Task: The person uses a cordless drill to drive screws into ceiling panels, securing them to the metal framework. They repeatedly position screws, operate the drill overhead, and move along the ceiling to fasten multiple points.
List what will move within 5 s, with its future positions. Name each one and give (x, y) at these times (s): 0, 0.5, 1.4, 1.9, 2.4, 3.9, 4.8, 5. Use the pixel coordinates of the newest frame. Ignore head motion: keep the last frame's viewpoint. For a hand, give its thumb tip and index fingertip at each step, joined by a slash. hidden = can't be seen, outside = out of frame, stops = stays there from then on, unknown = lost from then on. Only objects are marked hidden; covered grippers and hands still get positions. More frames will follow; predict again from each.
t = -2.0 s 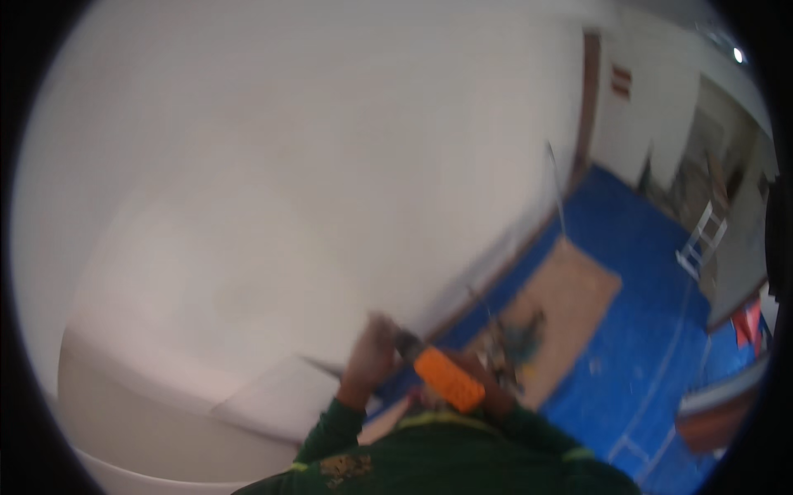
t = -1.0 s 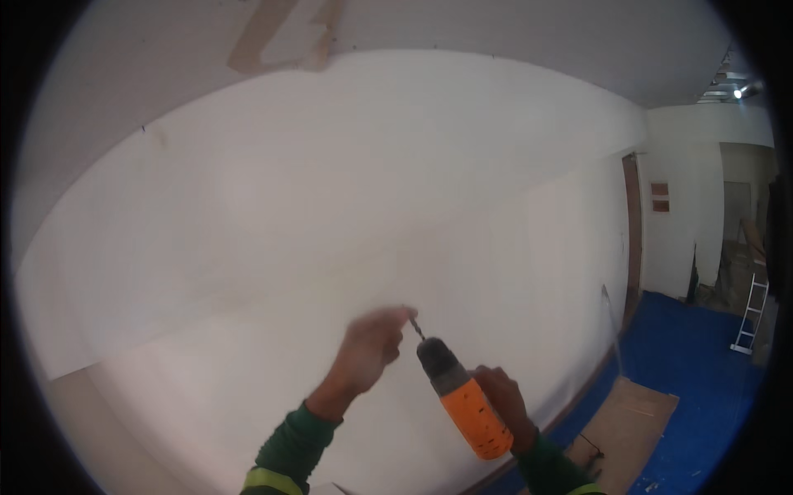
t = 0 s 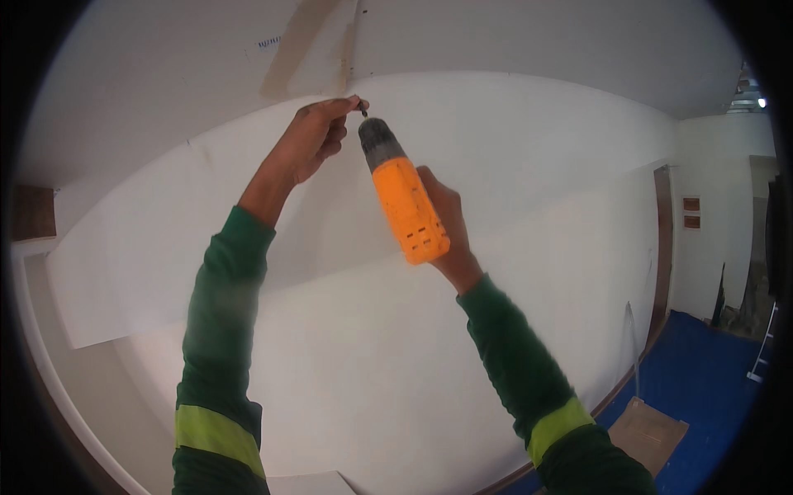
orange cordless drill: (404, 196) (373, 156) (368, 141) (366, 143) (368, 141) (367, 130) stops
small black screw: (359, 104) (339, 79) hidden hidden hidden hidden hidden hidden
left hand: (353, 98)/(365, 112) (332, 76)/(347, 86) (334, 65)/(348, 72) (330, 64)/(343, 71) (333, 58)/(340, 69) (313, 53)/(320, 65) stops
right hand: (396, 199)/(403, 188) (375, 173)/(389, 152) (375, 160)/(386, 137) (375, 160)/(386, 137) (376, 157)/(386, 134) (380, 143)/(386, 122) stops

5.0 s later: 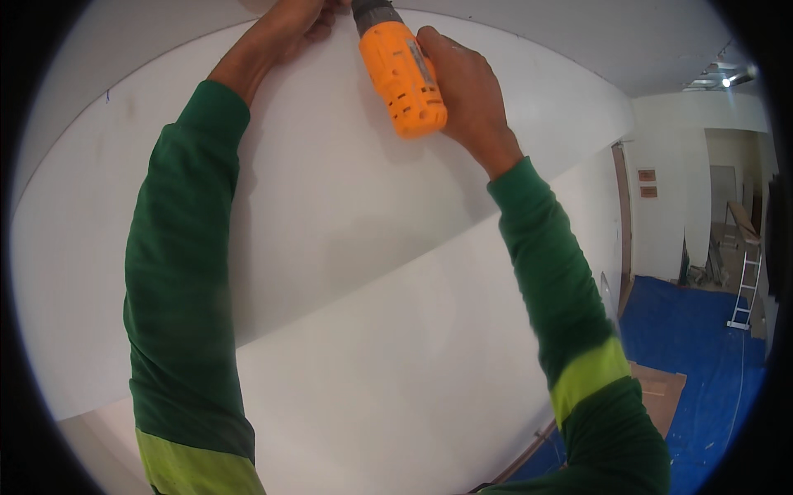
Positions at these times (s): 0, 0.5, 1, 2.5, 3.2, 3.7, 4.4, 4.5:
orange cordless drill: (398, 67) (396, 70) (402, 66) (583, 338) (644, 380) (656, 404) (623, 448) (622, 450)
left hand: outside outside/(339, 1) outside/(347, 4) (497, 468)/(499, 470) (560, 442)/(564, 445) (571, 439)/(575, 442) (592, 327)/(608, 344) (594, 327)/(610, 343)
right hand: (407, 84)/(420, 56) (418, 72)/(425, 47) (419, 72)/(426, 50) (579, 338)/(589, 312) (632, 376)/(648, 351) (642, 392)/(662, 370) (614, 448)/(630, 417) (612, 450)/(628, 420)

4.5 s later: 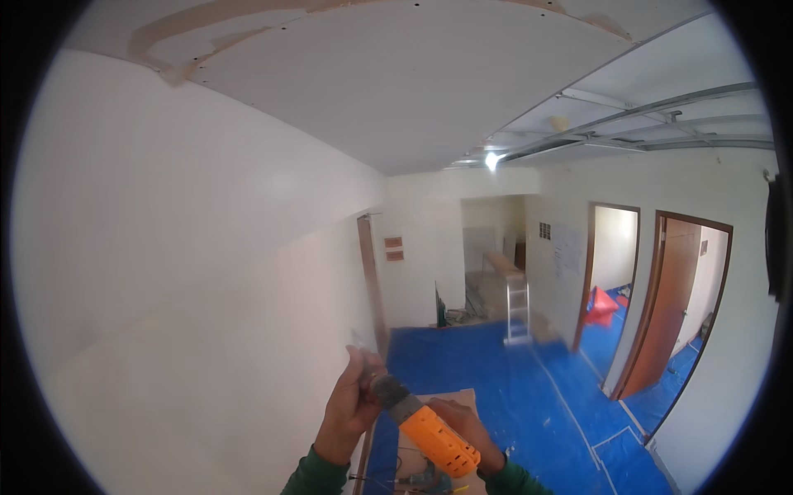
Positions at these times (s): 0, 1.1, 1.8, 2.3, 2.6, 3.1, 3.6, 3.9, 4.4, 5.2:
orange cordless drill: (430, 434) (423, 435) (317, 229) (294, 139) (291, 136) (293, 135) (283, 131) (288, 126) (292, 119) (294, 118)
small black screw: hidden (368, 367) (285, 105) (279, 36) (276, 32) (279, 32) hidden hidden hidden hidden
left hand: (348, 350)/(367, 360) (353, 355)/(367, 359) (281, 91)/(299, 103) (272, 28)/(283, 41) (269, 26)/(283, 37) (270, 25)/(285, 39) outside outside outside outside
right hand: (420, 437)/(418, 413) (423, 430)/(423, 413) (325, 234)/(336, 211) (300, 160)/(314, 135) (300, 157)/(311, 131) (297, 149)/(315, 130) (290, 150)/(305, 124) (291, 145)/(306, 121) (295, 137)/(315, 123) (296, 131)/(315, 115)

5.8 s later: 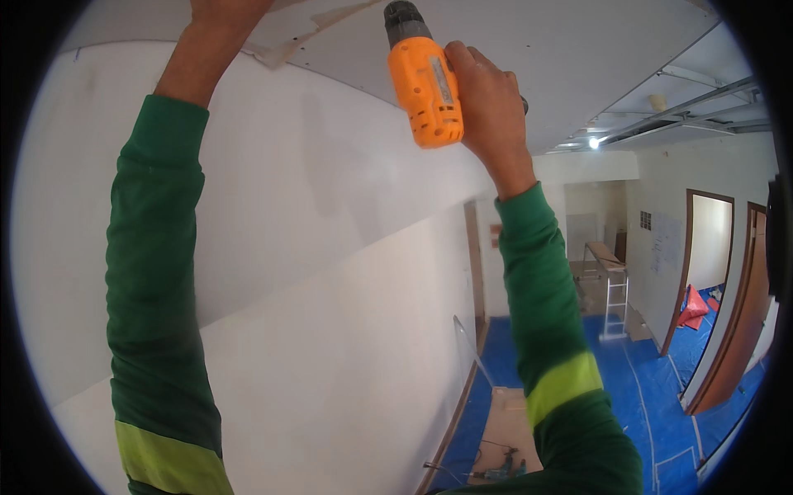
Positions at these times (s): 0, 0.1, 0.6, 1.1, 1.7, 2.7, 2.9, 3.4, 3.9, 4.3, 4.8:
orange cordless drill: (423, 79) (423, 78) (427, 81) (447, 273) (455, 401) (450, 407) (450, 397) (445, 394) (445, 395) (444, 391) (391, 358)
small black screw: hidden hidden hidden hidden hidden hidden hidden (377, 358) (386, 354) (398, 342) (359, 298)
left hand: outside outside outside (300, 119)/(291, 137) outside (384, 482)/(392, 480) (348, 419)/(355, 418) (364, 352)/(378, 353) (375, 348)/(388, 352) (389, 335)/(400, 339) (361, 300)/(367, 296)
right hand: (439, 88)/(446, 65) (438, 89)/(445, 65) (444, 85)/(450, 65) (451, 266)/(457, 247) (448, 412)/(450, 404) (448, 414)/(442, 408) (441, 393)/(438, 382) (436, 385)/(435, 373) (439, 388)/(436, 373) (437, 387)/(435, 373) (400, 347)/(404, 339)

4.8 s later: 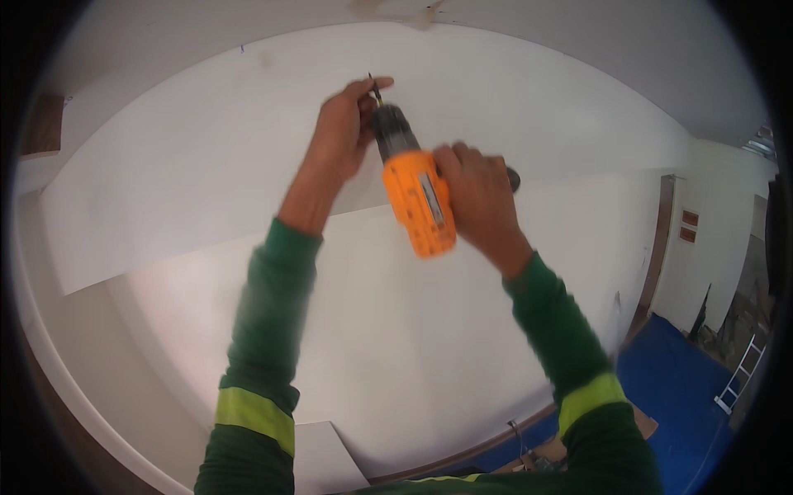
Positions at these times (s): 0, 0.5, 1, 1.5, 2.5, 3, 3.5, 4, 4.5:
orange cordless drill: (415, 187) (392, 105) (399, 101) (394, 96) (396, 81) (398, 81) (400, 78) stops
small black screw: (370, 78) (370, 36) hidden hidden hidden hidden hidden hidden hidden
left hand: (368, 77)/(392, 83) (369, 39)/(381, 47) (372, 25)/(383, 34) (365, 17)/(378, 30) (379, 44)/(386, 78) (412, 70)/(410, 92) (413, 67)/(411, 89) (415, 63)/(413, 87) (413, 60)/(411, 85)
right hand: (438, 180)/(441, 165) (412, 119)/(418, 103) (419, 106)/(427, 88) (417, 98)/(421, 77) (412, 95)/(423, 72) (415, 91)/(426, 71) (418, 86)/(428, 70) stops

